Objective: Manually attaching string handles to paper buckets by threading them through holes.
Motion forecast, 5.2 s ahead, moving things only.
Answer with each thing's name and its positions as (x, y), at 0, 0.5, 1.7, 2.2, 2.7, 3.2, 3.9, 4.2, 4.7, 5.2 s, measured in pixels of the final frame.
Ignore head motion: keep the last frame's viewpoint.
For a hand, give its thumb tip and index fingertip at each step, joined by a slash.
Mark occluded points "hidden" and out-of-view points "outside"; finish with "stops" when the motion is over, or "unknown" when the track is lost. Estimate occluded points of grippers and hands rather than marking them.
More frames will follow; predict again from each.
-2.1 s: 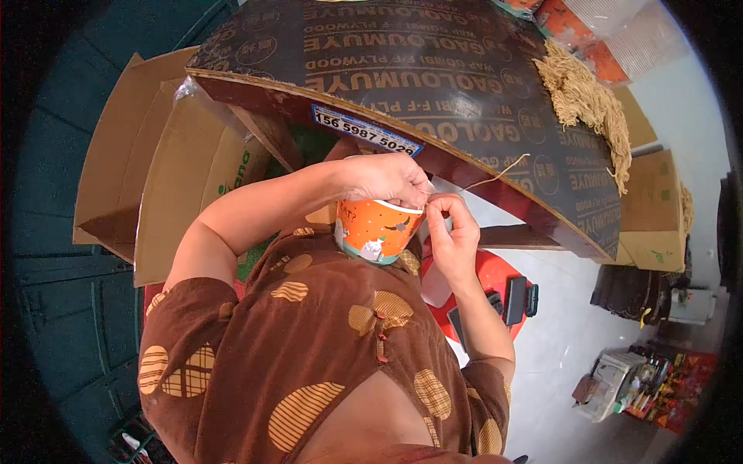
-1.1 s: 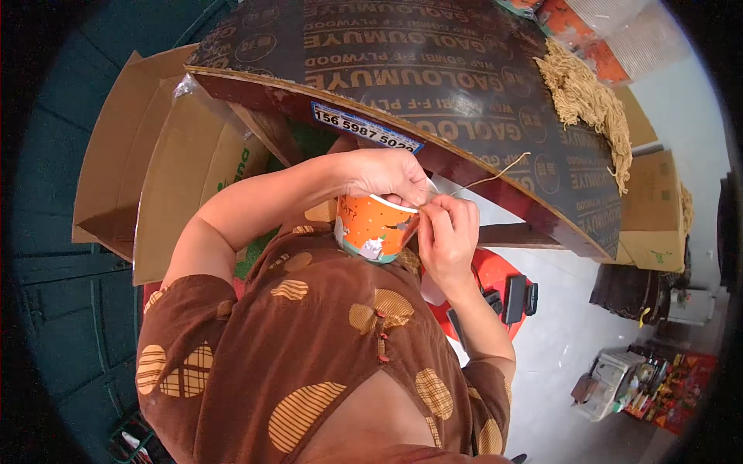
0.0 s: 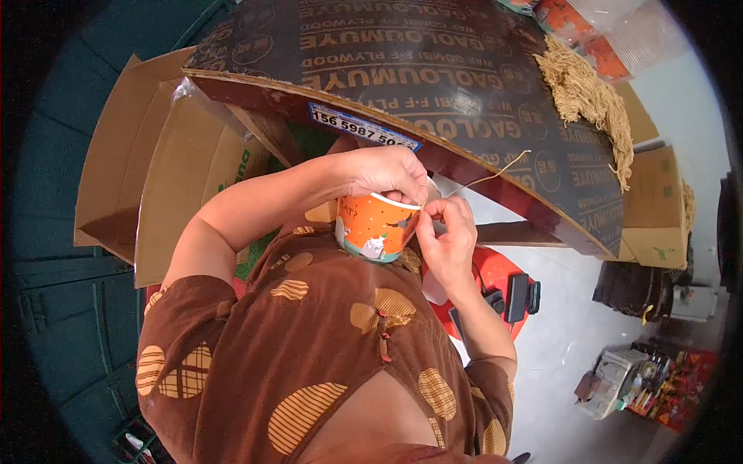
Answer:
left hand: (423, 201)/(417, 202) (423, 204)/(418, 201) (421, 209)/(418, 205) (418, 208)/(416, 203) (416, 199)/(413, 196) (417, 198)/(414, 194) (423, 196)/(419, 190) (422, 190)/(415, 187) (405, 176)/(399, 179) (410, 184)/(405, 187)
right hand: (428, 212)/(433, 211) (428, 214)/(433, 216) (429, 211)/(431, 213) (429, 213)/(431, 215) (431, 213)/(430, 210) (422, 211)/(427, 202) (430, 212)/(434, 213) (430, 213)/(434, 215) (433, 230)/(436, 231) (429, 218)/(433, 206)

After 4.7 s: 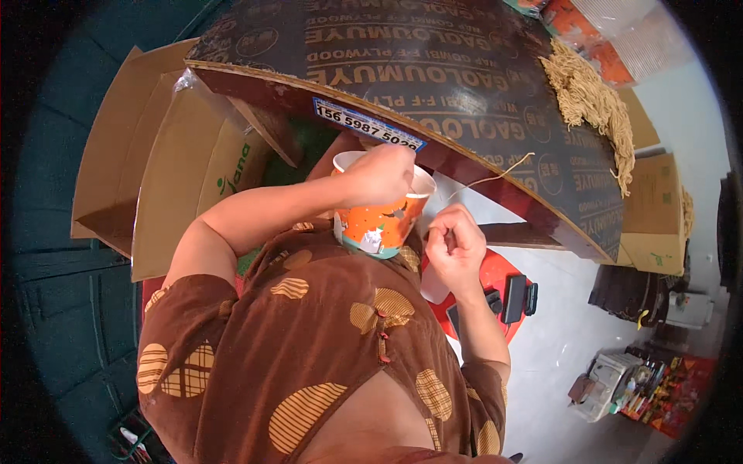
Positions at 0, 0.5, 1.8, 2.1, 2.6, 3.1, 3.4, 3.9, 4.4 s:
left hand: (406, 173)/(400, 177) (411, 182)/(406, 184) (409, 184)/(405, 182) (421, 186)/(417, 190) (422, 184)/(413, 188) (414, 185)/(410, 182) (415, 188)/(411, 185) (419, 197)/(412, 197) (420, 197)/(411, 196)
right hand: (434, 229)/(437, 229) (429, 216)/(433, 204) (427, 220)/(433, 220) (433, 212)/(437, 213) (437, 211)/(434, 216) (434, 206)/(439, 204) stops

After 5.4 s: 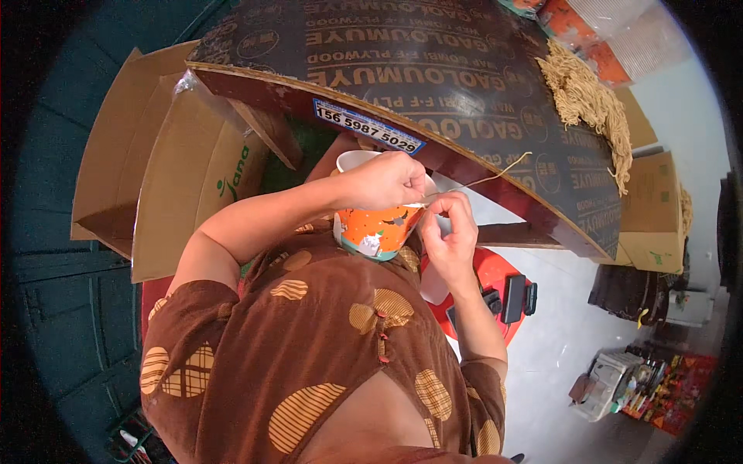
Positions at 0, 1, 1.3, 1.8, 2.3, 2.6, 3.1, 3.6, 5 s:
left hand: (418, 198)/(412, 197) (410, 178)/(402, 179) (408, 175)/(402, 173) (419, 200)/(415, 193) (417, 199)/(412, 193) (413, 207)/(414, 199) (417, 205)/(415, 198) (421, 201)/(417, 195) (416, 194)/(414, 195)

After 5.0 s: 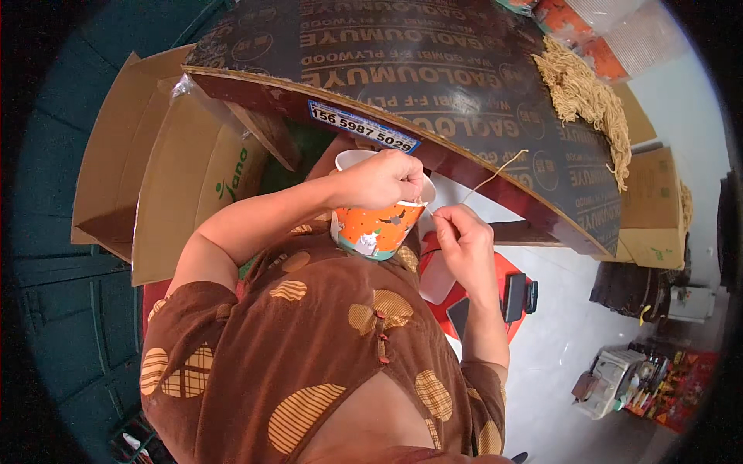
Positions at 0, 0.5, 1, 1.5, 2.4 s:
tan twine string: (468, 195) (464, 201) (466, 189) (472, 181) (478, 183)
left hand: (414, 193)/(412, 195) (406, 196)/(402, 196) (414, 164)/(402, 171) (348, 153)/(358, 168) (370, 164)/(359, 169)
right hand: (440, 220)/(440, 214) (440, 238)/(432, 233) (419, 217)/(413, 202) (430, 198)/(429, 205) (520, 193)/(503, 200)

